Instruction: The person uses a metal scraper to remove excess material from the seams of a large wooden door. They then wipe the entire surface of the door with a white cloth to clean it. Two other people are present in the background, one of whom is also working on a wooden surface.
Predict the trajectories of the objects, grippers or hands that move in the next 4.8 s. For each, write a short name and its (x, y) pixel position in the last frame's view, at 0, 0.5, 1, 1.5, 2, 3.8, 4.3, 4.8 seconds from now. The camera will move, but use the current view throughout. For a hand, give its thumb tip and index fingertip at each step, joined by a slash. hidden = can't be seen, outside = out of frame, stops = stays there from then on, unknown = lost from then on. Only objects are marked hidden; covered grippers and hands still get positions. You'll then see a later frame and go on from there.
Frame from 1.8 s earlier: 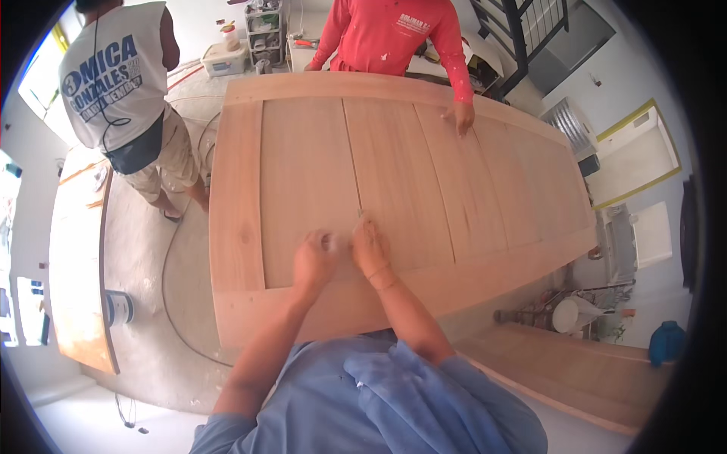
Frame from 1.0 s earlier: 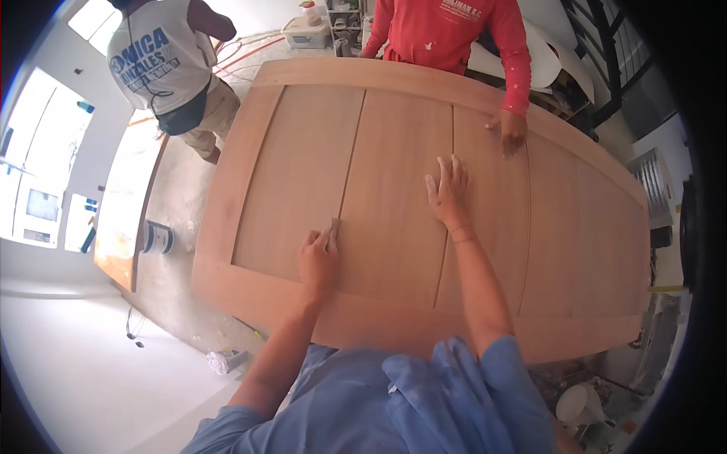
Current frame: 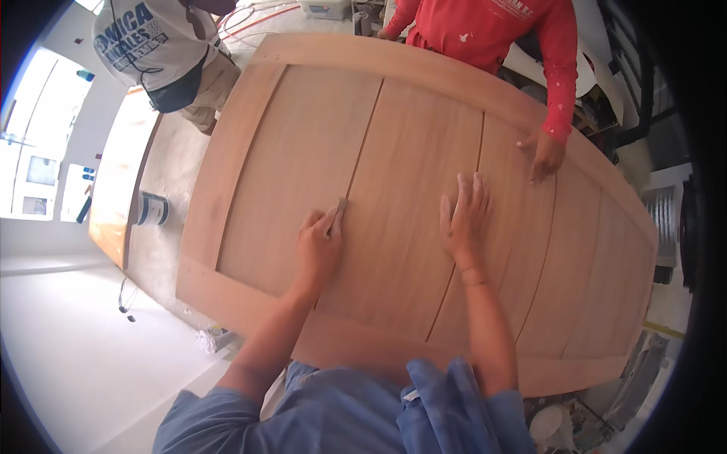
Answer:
small flat grey scraper (folded sanding piece): (340, 212) (378, 98) (365, 151) (343, 214) (341, 213) (330, 298) (337, 268) (334, 284)
left hand: (339, 216)/(338, 213) (377, 101)/(374, 103) (362, 156)/(362, 159) (338, 224)/(339, 216) (340, 224)/(341, 218) (267, 301)/(260, 297) stops
right hand: (446, 199)/(463, 175) (449, 204)/(467, 179) (449, 195)/(466, 172) (446, 185)/(460, 162) (443, 185)/(458, 162) (336, 287)/(330, 291) (343, 270)/(335, 272) (339, 277)/(334, 280)

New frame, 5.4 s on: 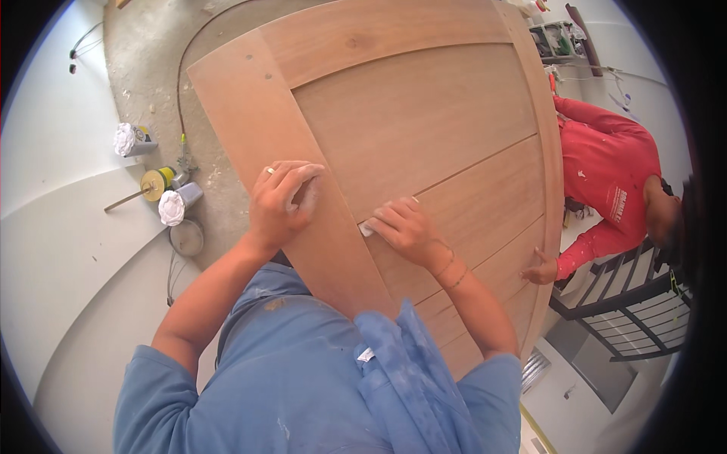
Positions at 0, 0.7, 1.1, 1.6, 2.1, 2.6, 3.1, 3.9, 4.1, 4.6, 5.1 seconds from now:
small flat grey scraper (folded sanding piece): (368, 228) (415, 200) (440, 188) (453, 180) (462, 176) (423, 195) (446, 228) (406, 168) (409, 174) (484, 143) (494, 133)
left hand: (315, 179)/(319, 170) (312, 179)/(316, 169) (307, 180)/(311, 170) (304, 181)/(309, 172) (304, 181)/(309, 172) (301, 180)/(306, 171) (341, 222)/(354, 198) (403, 175)/(397, 163) (405, 180)/(401, 170) (472, 150)/(467, 146) (488, 136)/(481, 131)
right hand: (383, 227)/(375, 220) (409, 213)/(404, 207) (434, 197)/(430, 192) (443, 192)/(438, 186) (451, 188)/(449, 183) (437, 193)/(432, 189) (462, 210)/(469, 209) (469, 212)/(488, 209) (473, 204)/(495, 199) (478, 198)/(499, 193) (476, 198)/(499, 193)

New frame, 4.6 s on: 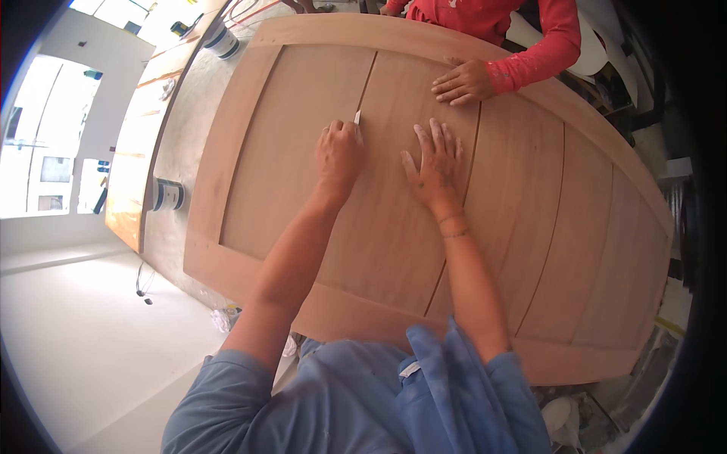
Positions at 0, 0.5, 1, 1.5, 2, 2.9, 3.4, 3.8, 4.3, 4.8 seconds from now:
small flat grey scraper (folded sanding piece): (357, 119) (360, 99) (374, 69) (374, 59) (359, 117) (376, 66) (334, 226) (330, 239) (265, 232) (279, 224)
left hand: (355, 135)/(353, 136) (358, 108)/(355, 111) (372, 71)/(368, 75) (369, 65)/(367, 70) (363, 122)/(357, 122) (372, 78)/(367, 82) (333, 226)/(330, 228) (326, 232)/(324, 237) (269, 238)/(260, 237) (282, 223)/(280, 227)
right hand: (408, 153)/(422, 125) (405, 156)/(419, 127) (407, 156)/(423, 129) (405, 158)/(421, 128) (415, 157)/(429, 129) (413, 159)/(426, 129) (419, 154)/(431, 125) (429, 150)/(438, 123) (380, 214)/(358, 197) (499, 231)/(511, 205)

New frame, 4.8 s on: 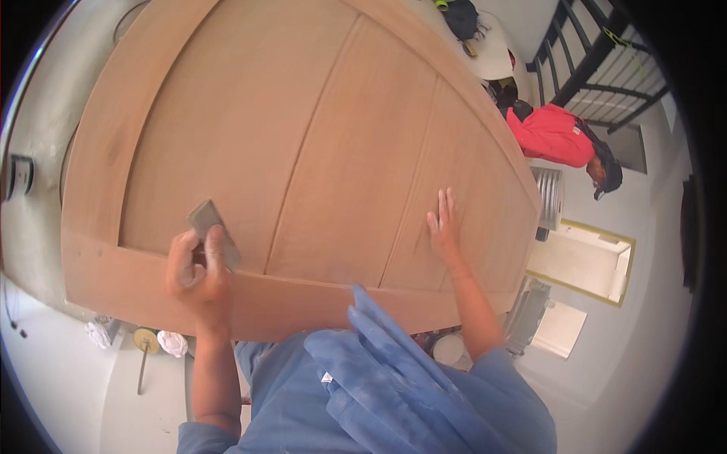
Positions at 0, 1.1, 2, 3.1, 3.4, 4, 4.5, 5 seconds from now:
small flat grey scraper (folded sanding piece): (212, 230) (339, 255) (469, 277) (478, 253) (480, 242) (477, 253) (480, 243) (485, 230)
left hand: (218, 229)/(214, 234) (349, 255)/(332, 246) (456, 278)/(463, 260) (453, 151)/(449, 138) stops
right hand: (429, 211)/(441, 189) (435, 228)/(452, 221) (476, 274)/(464, 276) (478, 252)/(480, 250) (479, 246)/(481, 244) (476, 254)/(478, 252) (480, 245)/(480, 245) (482, 233)/(485, 235)

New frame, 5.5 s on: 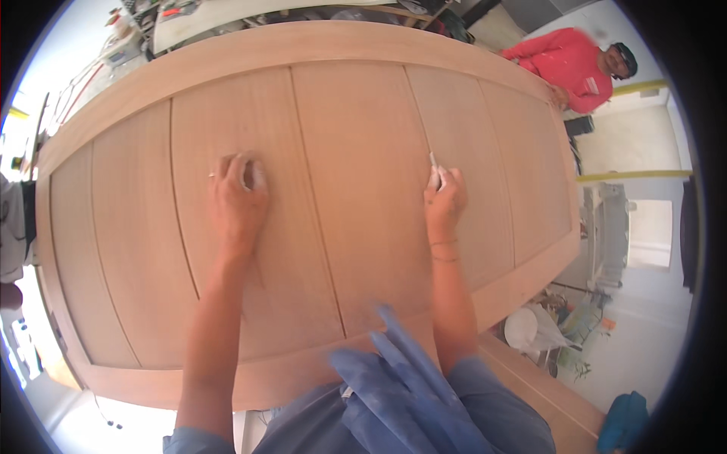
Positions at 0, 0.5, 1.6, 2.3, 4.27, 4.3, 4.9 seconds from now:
small flat grey scraper (folded sanding piece): (434, 165) (423, 140) (447, 243) (469, 272) (442, 287) (441, 285) (442, 292)
left hand: (253, 166)/(248, 156) (253, 169)/(249, 159) (256, 163)/(252, 153) (256, 159)/(254, 149) (431, 276)/(445, 283) (431, 272)/(446, 278) (429, 282)/(440, 283)
right hand: (434, 175)/(437, 172) (422, 142)/(429, 141) (447, 241)/(451, 240) (471, 275)/(475, 275) (469, 296)/(483, 288) stops

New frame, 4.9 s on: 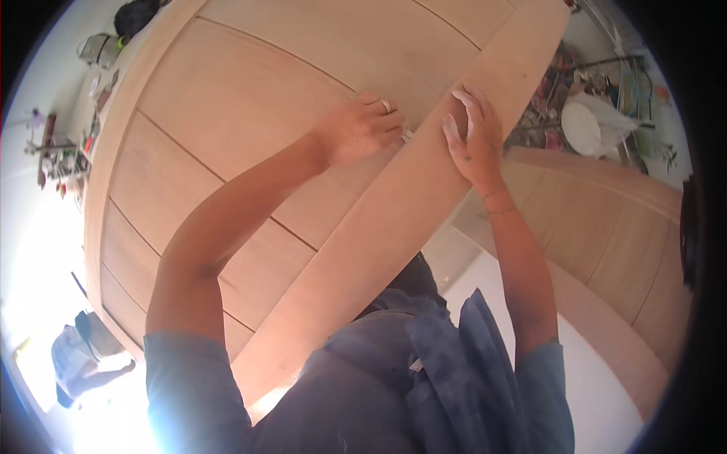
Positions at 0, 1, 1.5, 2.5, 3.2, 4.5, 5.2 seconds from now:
small flat grey scraper (folded sanding piece): (404, 134) (385, 116) (326, 124) (355, 383) hidden hidden (226, 396)
left hand: (378, 134)/(393, 127) (367, 127)/(379, 118) (298, 138)/(316, 122) (353, 377)/(350, 379) (371, 360)/(371, 357) (331, 402)/(335, 401) (224, 393)/(223, 391)
right hand: (448, 116)/(457, 91) (445, 119)/(455, 93) (440, 112)/(456, 82) (413, 56)/(413, 47) (311, 252)/(309, 243) (222, 401)/(204, 397) (167, 358)/(148, 347)

